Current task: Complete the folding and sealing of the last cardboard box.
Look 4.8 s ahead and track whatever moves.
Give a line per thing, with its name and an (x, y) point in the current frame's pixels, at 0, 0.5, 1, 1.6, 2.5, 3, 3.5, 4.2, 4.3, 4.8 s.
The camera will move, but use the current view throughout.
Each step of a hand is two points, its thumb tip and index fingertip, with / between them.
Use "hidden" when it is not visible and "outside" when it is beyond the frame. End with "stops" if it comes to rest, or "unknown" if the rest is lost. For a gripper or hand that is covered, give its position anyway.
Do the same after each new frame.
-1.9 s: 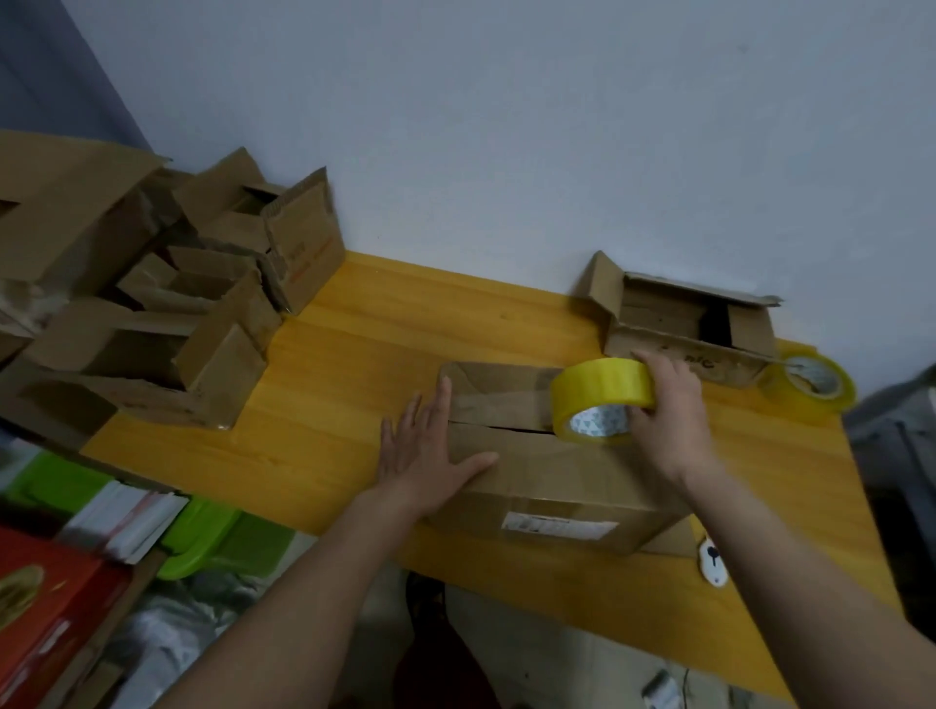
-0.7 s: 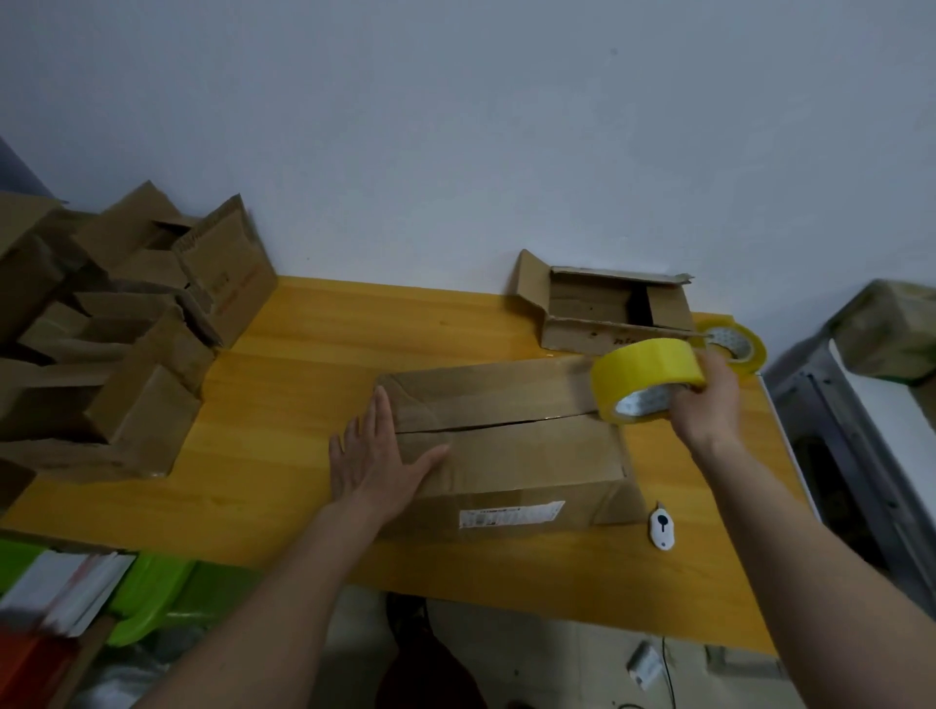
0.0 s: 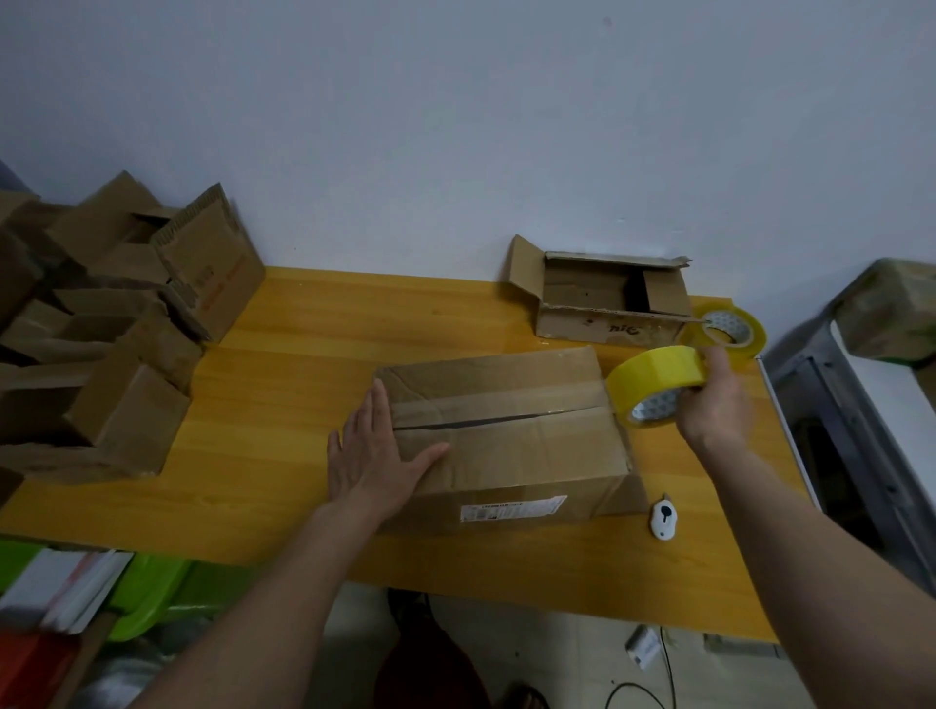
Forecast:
closed brown cardboard box: (497, 436) (492, 433) (490, 427) (408, 406) (424, 362) (419, 348) (418, 347) stops
yellow tape roll: (655, 386) (650, 391) (644, 401) (559, 441) (472, 499) (455, 471) stops
small white box cutter: (664, 519) (664, 519) (664, 519) (664, 519) (664, 519) (664, 519) (664, 519) (627, 502) (616, 504) (516, 442)
left hand: (445, 443)/(370, 379) (441, 430)/(380, 368) (437, 426)/(376, 358) (478, 412)/(444, 357) (416, 419)/(447, 371) (405, 412)/(428, 379) (430, 447)/(440, 395) (435, 442)/(442, 380) (434, 444)/(436, 381) (435, 425)/(413, 425)
right hand: (695, 390)/(699, 355) (685, 395)/(688, 364) (675, 407)/(678, 377) (568, 462)/(585, 418) (454, 474)/(501, 492) (454, 452)/(456, 473) (510, 466)/(513, 467) (637, 523)/(632, 511) (639, 518)/(631, 510) (516, 446)/(511, 446)

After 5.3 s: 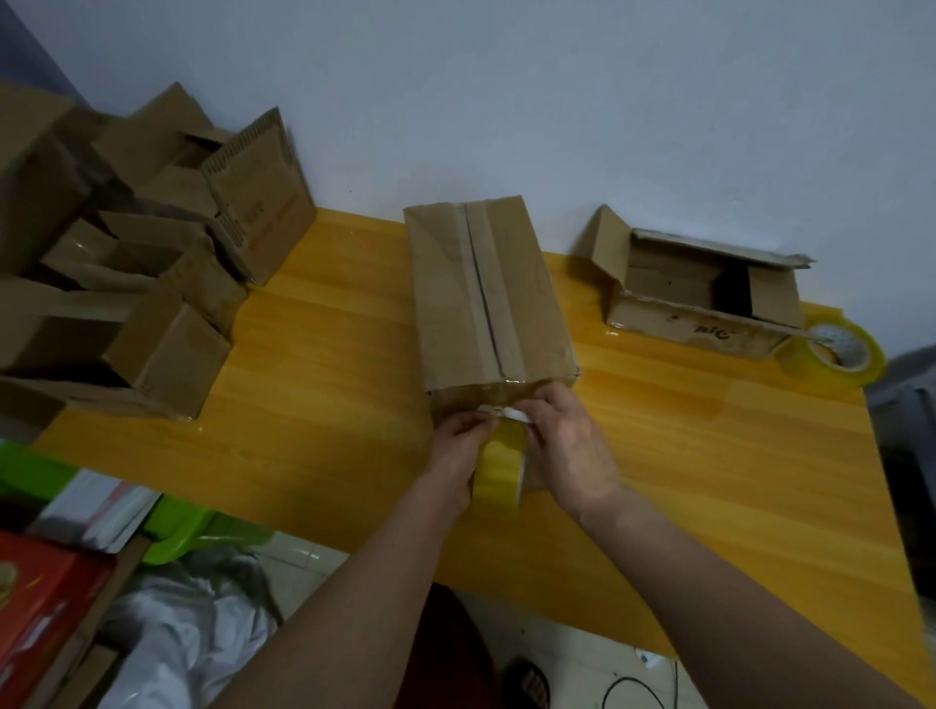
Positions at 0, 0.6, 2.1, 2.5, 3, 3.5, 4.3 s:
yellow tape roll: (500, 468) (495, 460) (519, 500) (528, 508) (608, 508) (651, 523) (703, 541)
small white box cutter: (510, 415) (605, 500) hidden hidden hidden hidden hidden
left hand: (498, 422)/(493, 420) (490, 415)/(487, 416) (518, 455)/(511, 452) (521, 475)/(520, 476) (598, 467)/(587, 467) (664, 507)/(666, 494) (715, 525)/(712, 519)
right hand: (528, 420)/(519, 407) (618, 493)/(619, 492) (536, 458)/(546, 462) (543, 466)/(553, 478) (633, 463)/(648, 488) (670, 486)/(697, 498) (727, 497)/(733, 517)

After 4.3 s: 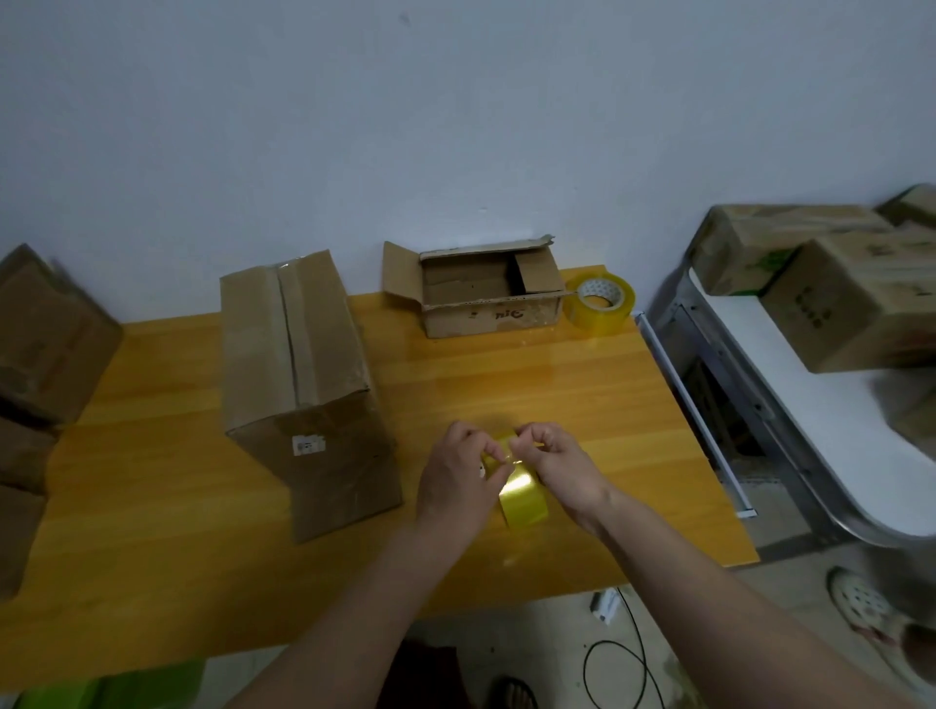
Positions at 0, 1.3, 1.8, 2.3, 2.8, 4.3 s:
yellow tape roll: (518, 484) (562, 477) (589, 491) stops
left hand: (511, 466)/(503, 462) (470, 471)/(455, 427) (345, 472)/(327, 439) (318, 444)/(287, 365) (311, 422)/(268, 343) (282, 435)/(304, 403)
right hand: (508, 440)/(515, 454) (564, 469)/(560, 473) (494, 454)/(495, 421) (300, 421)/(311, 351) (288, 416)/(289, 366) (281, 335)/(279, 302)

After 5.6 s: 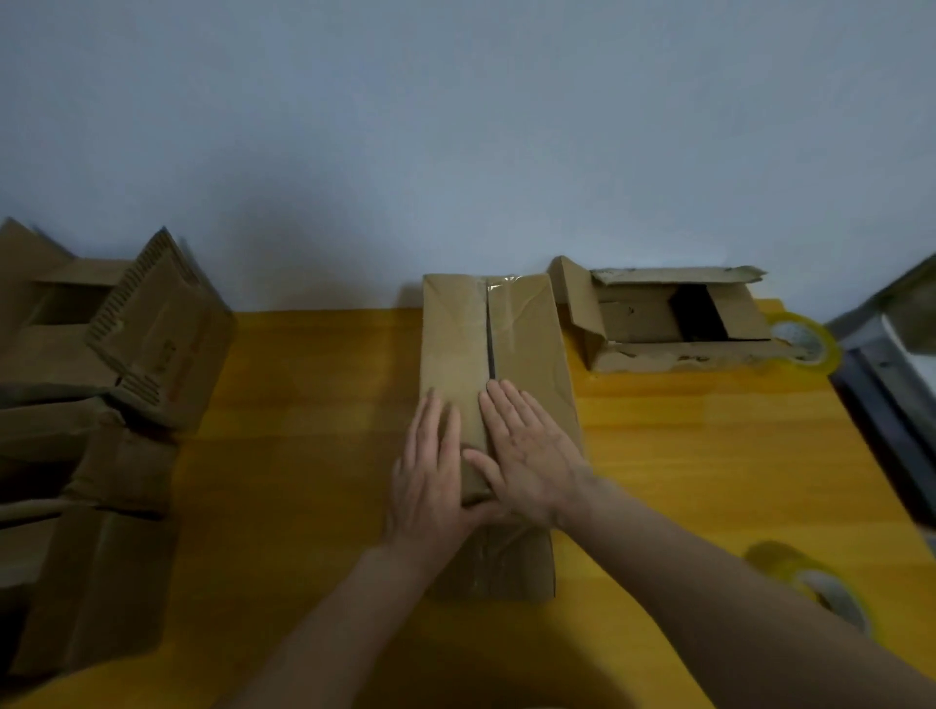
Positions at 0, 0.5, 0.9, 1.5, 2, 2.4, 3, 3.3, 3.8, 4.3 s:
closed brown cardboard box: (496, 409) (494, 418) (494, 413) (498, 397) (494, 392) (497, 385) (494, 408) stops
yellow tape roll: (822, 599) (822, 599) (822, 599) (822, 599) (822, 599) (822, 599) (822, 599) (816, 609) (786, 562) (720, 522)
left hand: (522, 497)/(451, 408) (486, 503)/(467, 417) (484, 496)/(467, 422) (496, 497)/(514, 477) (490, 483)/(515, 461) (496, 486)/(520, 467) (630, 585)/(650, 554) (655, 599)/(659, 563) (748, 561)/(698, 483) (687, 500)/(685, 507)
right hand: (466, 446)/(481, 390) (506, 517)/(501, 480) (519, 507)/(511, 484) (482, 369)/(475, 330) (448, 279)/(470, 280) (524, 359)/(526, 321) (754, 597)/(766, 560) (827, 667)/(816, 620) (810, 574)/(784, 555) (735, 571)/(722, 510)

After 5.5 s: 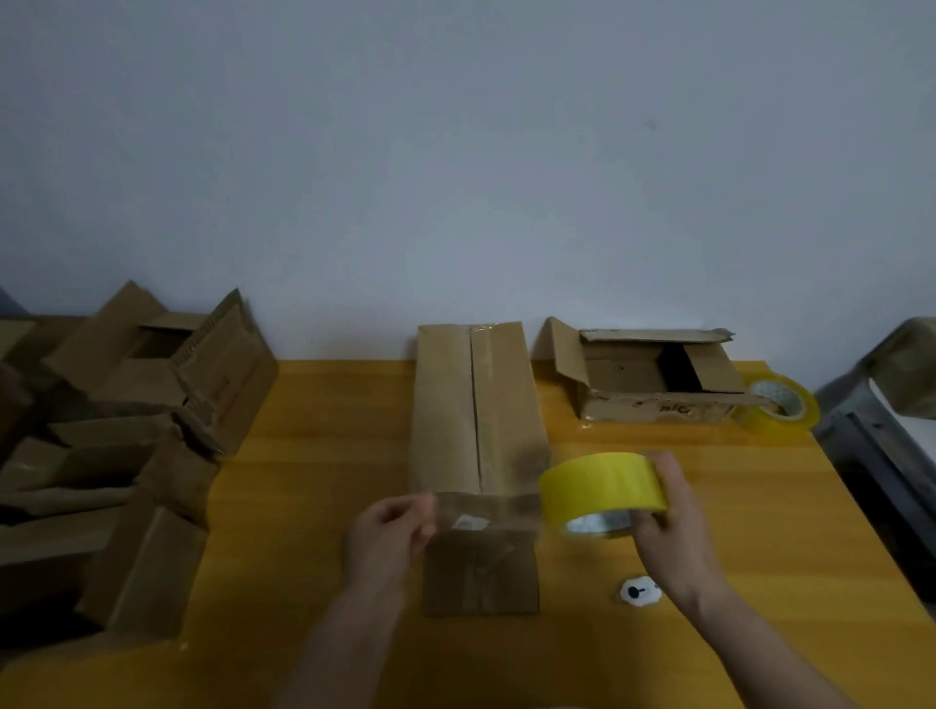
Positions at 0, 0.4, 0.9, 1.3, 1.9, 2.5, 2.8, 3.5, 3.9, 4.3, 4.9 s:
closed brown cardboard box: (478, 436) (478, 436) (478, 436) (478, 436) (425, 432) (418, 425) (433, 413) stops
yellow tape roll: (601, 494) (623, 506) (605, 486) (595, 500) (507, 534) (456, 560) (438, 556) (428, 551) (432, 561) (438, 566) (438, 573)
small white box cutter: (641, 591) (641, 591) (641, 591) (641, 591) (638, 592) (636, 594) (629, 591) (401, 483) (396, 483) (416, 511) (503, 503)
left hand: (427, 506)/(426, 507) (392, 483)/(399, 494) (385, 477)/(393, 485) (405, 498)/(411, 496) (477, 495)/(443, 451) (411, 507)/(409, 463) (406, 506)/(341, 519) (422, 509)/(394, 508) (415, 520)/(400, 533) (411, 519)/(406, 531) (419, 523)/(412, 532)
right hand: (629, 506)/(625, 479) (658, 515)/(638, 477) (639, 502)/(622, 454) (630, 512)/(607, 471) (511, 555)/(512, 506) (625, 600)/(615, 560) (635, 593)/(624, 578) (395, 489)/(407, 491) (389, 492)/(399, 490) (422, 515)/(411, 504) (500, 510)/(513, 513)

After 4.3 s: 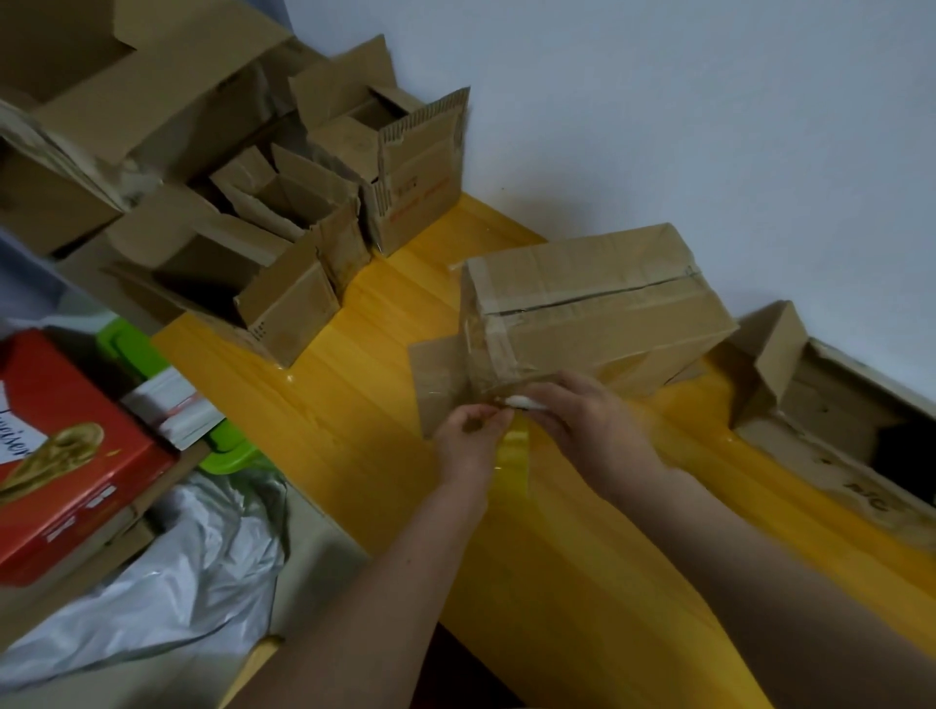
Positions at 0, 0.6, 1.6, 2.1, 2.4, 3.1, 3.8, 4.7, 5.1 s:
closed brown cardboard box: (589, 316) (589, 316) (589, 316) (589, 316) (589, 316) (589, 316) (589, 316) (576, 330) (568, 330)
yellow tape roll: (507, 462) (505, 469) (511, 505) (592, 540) (640, 560) (684, 609) (735, 656) (677, 571) (677, 571)
small white box cutter: (524, 403) (602, 452) hidden hidden hidden hidden (604, 477) stops
left hand: (508, 406)/(499, 413) (515, 414)/(505, 418) (509, 434)/(507, 440) (539, 453)/(568, 466) (619, 503)/(617, 455) (652, 530)/(641, 533) (533, 530)/(527, 490) (483, 286)/(489, 265) (454, 305)/(467, 275)
right hand: (527, 410)/(522, 394) (595, 457)/(605, 469) (515, 434)/(521, 439) (578, 459)/(601, 480) (615, 472)/(638, 488) (673, 545)/(667, 491) (661, 619)/(638, 573) (579, 331)/(624, 349) (502, 353)/(560, 337)

